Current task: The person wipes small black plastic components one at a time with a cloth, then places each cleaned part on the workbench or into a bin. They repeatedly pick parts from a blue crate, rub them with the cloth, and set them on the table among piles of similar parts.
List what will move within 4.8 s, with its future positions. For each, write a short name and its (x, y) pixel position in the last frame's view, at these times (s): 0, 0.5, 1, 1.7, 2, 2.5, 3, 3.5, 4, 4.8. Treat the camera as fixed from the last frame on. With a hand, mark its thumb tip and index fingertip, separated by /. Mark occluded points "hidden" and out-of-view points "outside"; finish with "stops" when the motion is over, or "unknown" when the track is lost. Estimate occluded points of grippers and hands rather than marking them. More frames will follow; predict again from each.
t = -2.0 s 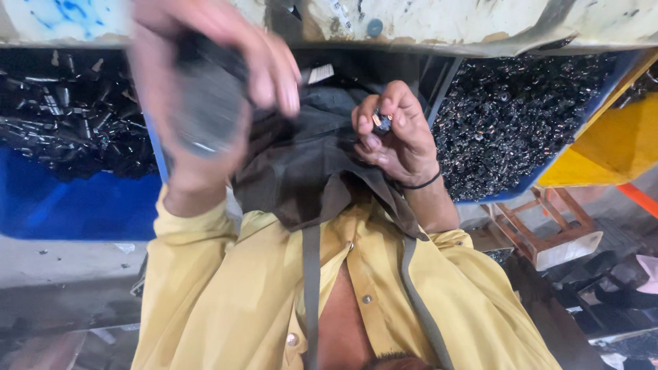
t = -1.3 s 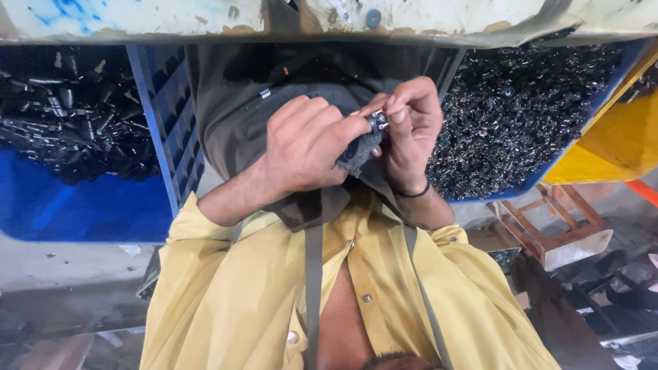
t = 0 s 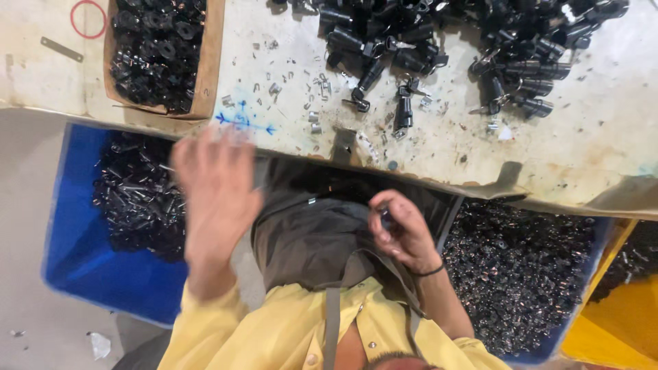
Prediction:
grey cloth: (346, 191) (334, 90) (372, 243) (245, 133) (323, 188) (364, 253) (361, 254) (221, 199) (274, 222) (364, 260)
handful of small black plastic inserts: (389, 219) (399, 215) (397, 222) (391, 207) (405, 202) (373, 235) (393, 212) (410, 194) (399, 220) (366, 235)
black cylindrical lock housing: hidden (339, 71) (369, 221) (222, 125) (310, 177) (364, 232) hidden hidden hidden hidden
left hand: (263, 184)/(245, 140) (334, 85)/(342, 57) (376, 238)/(385, 193) (243, 124)/(225, 103) (331, 177)/(326, 160) (363, 249)/(392, 189) (354, 258)/(391, 193) (230, 197)/(207, 162) (261, 112)/(248, 91) (356, 262)/(387, 200)
right hand: (397, 201)/(376, 201) (408, 216)/(407, 203) (404, 230)/(413, 223) (403, 209)/(385, 188) (418, 210)/(404, 191) (383, 239)/(390, 233) (368, 242)/(370, 231) (413, 203)/(405, 186) (413, 220)/(395, 206) (379, 239)/(379, 238)

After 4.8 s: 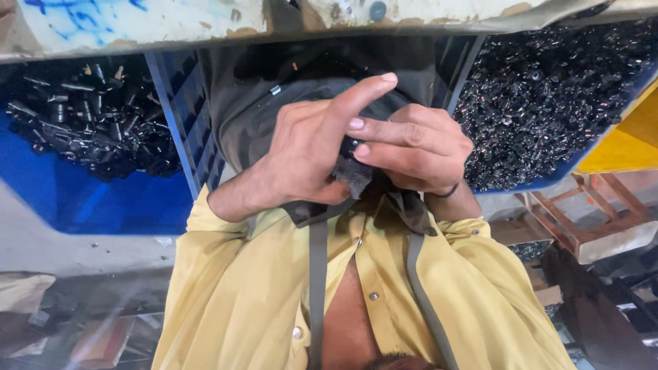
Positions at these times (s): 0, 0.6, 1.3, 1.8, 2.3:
grey cloth: (355, 180) (339, 175) (288, 151) (232, 124) (365, 181)
handful of small black plastic inserts: (353, 145) (384, 127) (423, 105) (423, 79) hidden
black cylindrical lock housing: hidden hidden hidden (248, 79) (360, 149)
left hand: (347, 176)/(374, 87) (319, 181)/(362, 92) unknown
right hand: (372, 144)/(371, 146) (347, 155)/(342, 149) (448, 103)/(414, 69) (442, 92)/(431, 68) (388, 152)/(381, 154)

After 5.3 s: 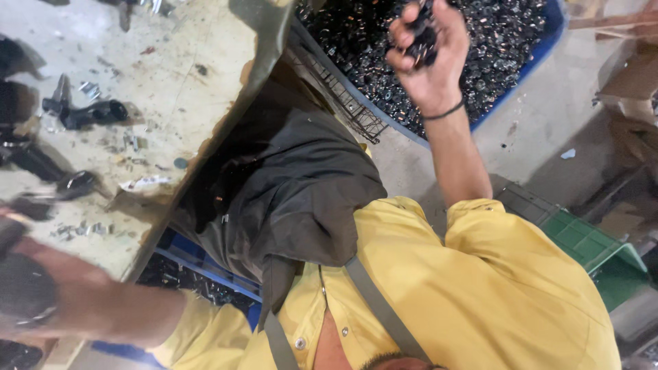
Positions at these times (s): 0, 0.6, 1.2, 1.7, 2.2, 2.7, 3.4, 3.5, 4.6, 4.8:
grey cloth: (25, 291) (270, 209) (284, 238) (169, 307) (209, 284) (260, 253) (259, 252) (264, 243) (111, 165) (66, 143)
handful of small black plastic inserts: (422, 39) (283, 167) (274, 164) (266, 160) (278, 174) hidden hidden hidden (276, 163) (277, 141)
black cylindrical lock housing: (8, 234) (252, 207) hidden hidden hidden hidden hidden hidden hidden hidden
left hand: (20, 257)/outside (270, 196)/(244, 190) (294, 237)/(243, 178) (183, 305)/(127, 306) unknown
right hand: outside/(422, 2) (275, 171)/(274, 162) (278, 219)/(258, 221) (256, 147)/(230, 132) (270, 144)/(242, 148) (259, 232)/(248, 225) (246, 234)/(233, 235) (241, 231)/(229, 230) (267, 141)/(233, 142) (276, 122)/(251, 114)

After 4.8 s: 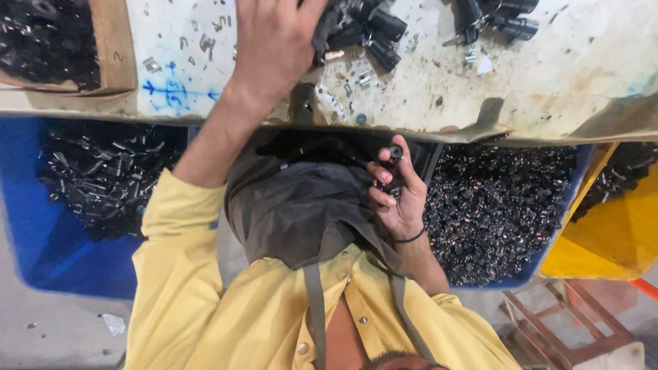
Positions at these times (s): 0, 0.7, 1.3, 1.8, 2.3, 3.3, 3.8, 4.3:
grey cloth: (326, 26) (328, 187) (343, 229) (178, 147) (209, 77) (344, 220) (319, 142) (296, 72)
handful of small black plastic inserts: (392, 170) (392, 193) (383, 185) (376, 178) (385, 166) (401, 161) (411, 159) (390, 176)
left hand: (300, 21)/outside (343, 179)/(332, 162) (335, 232)/(373, 158) (182, 164)/(149, 109) (177, 50)/(182, 31) (338, 224)/(373, 146) (196, 197)/(143, 154) (291, 86)/(279, 72)
right hand: (407, 161)/(400, 140) (392, 199)/(398, 181) (349, 211)/(350, 201) (387, 161)/(369, 160) (397, 160)/(392, 139) (351, 204)/(358, 194) (439, 136)/(425, 126) (409, 167)/(383, 164)

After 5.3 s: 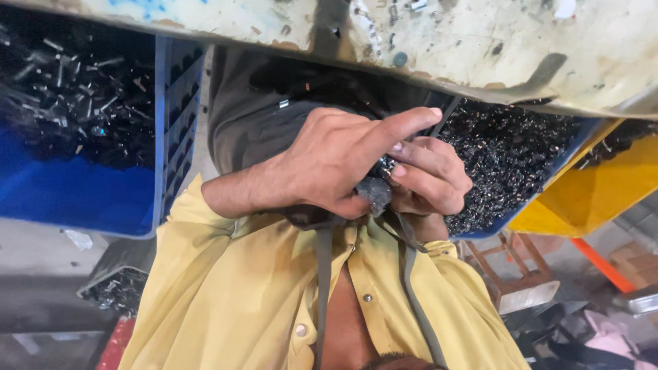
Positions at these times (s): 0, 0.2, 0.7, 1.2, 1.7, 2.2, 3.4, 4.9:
grey cloth: (374, 193) (376, 189) (325, 95) outside (376, 152) (367, 185) outside outside
handful of small black plastic inserts: (388, 164) (396, 149) (414, 117) (427, 119) (414, 157) hidden (428, 114) (424, 135)
left hand: (373, 192)/(420, 109) (356, 190)/(425, 108) (177, 106)/(125, 34) outside (360, 147)/(389, 102) (354, 184)/(415, 106) outside outside
right hand: (391, 166)/(403, 166) (382, 169)/(394, 156) (448, 87)/(420, 74) (449, 115)/(437, 98) (410, 174)/(430, 152) (372, 168)/(386, 155) (447, 124)/(441, 93) (444, 119)/(414, 106)

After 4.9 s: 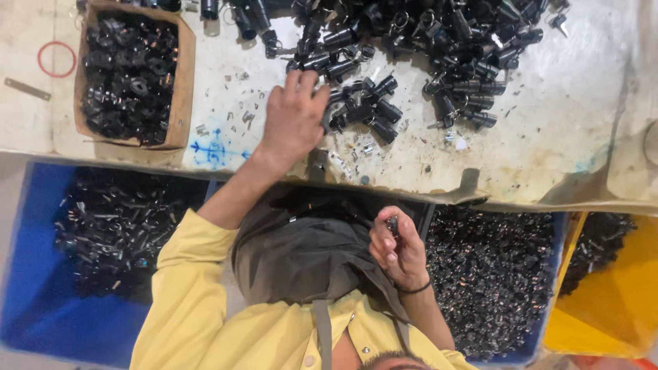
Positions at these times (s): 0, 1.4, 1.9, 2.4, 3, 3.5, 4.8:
grey cloth: (327, 118) (327, 270) (296, 147) (266, 32) (356, 224) (358, 251) hidden
handful of small black plastic inserts: (393, 226) hidden (401, 195) (398, 222) (390, 204) hidden hidden
black cylindrical lock housing: hidden hidden hidden hidden (343, 209) (357, 228) hidden
left hand: (314, 121)/(322, 92) (316, 282)/(361, 211) (211, 246)/(197, 200) (257, 31)/(249, 14) (352, 222)/(356, 195) (361, 241)/(379, 188) unknown
right hand: (404, 214)/(381, 206) (344, 261)/(341, 250) (385, 198)/(390, 192) (411, 217)/(396, 201) (404, 209)/(404, 200) (361, 235)/(371, 221) (454, 233)/(496, 230)

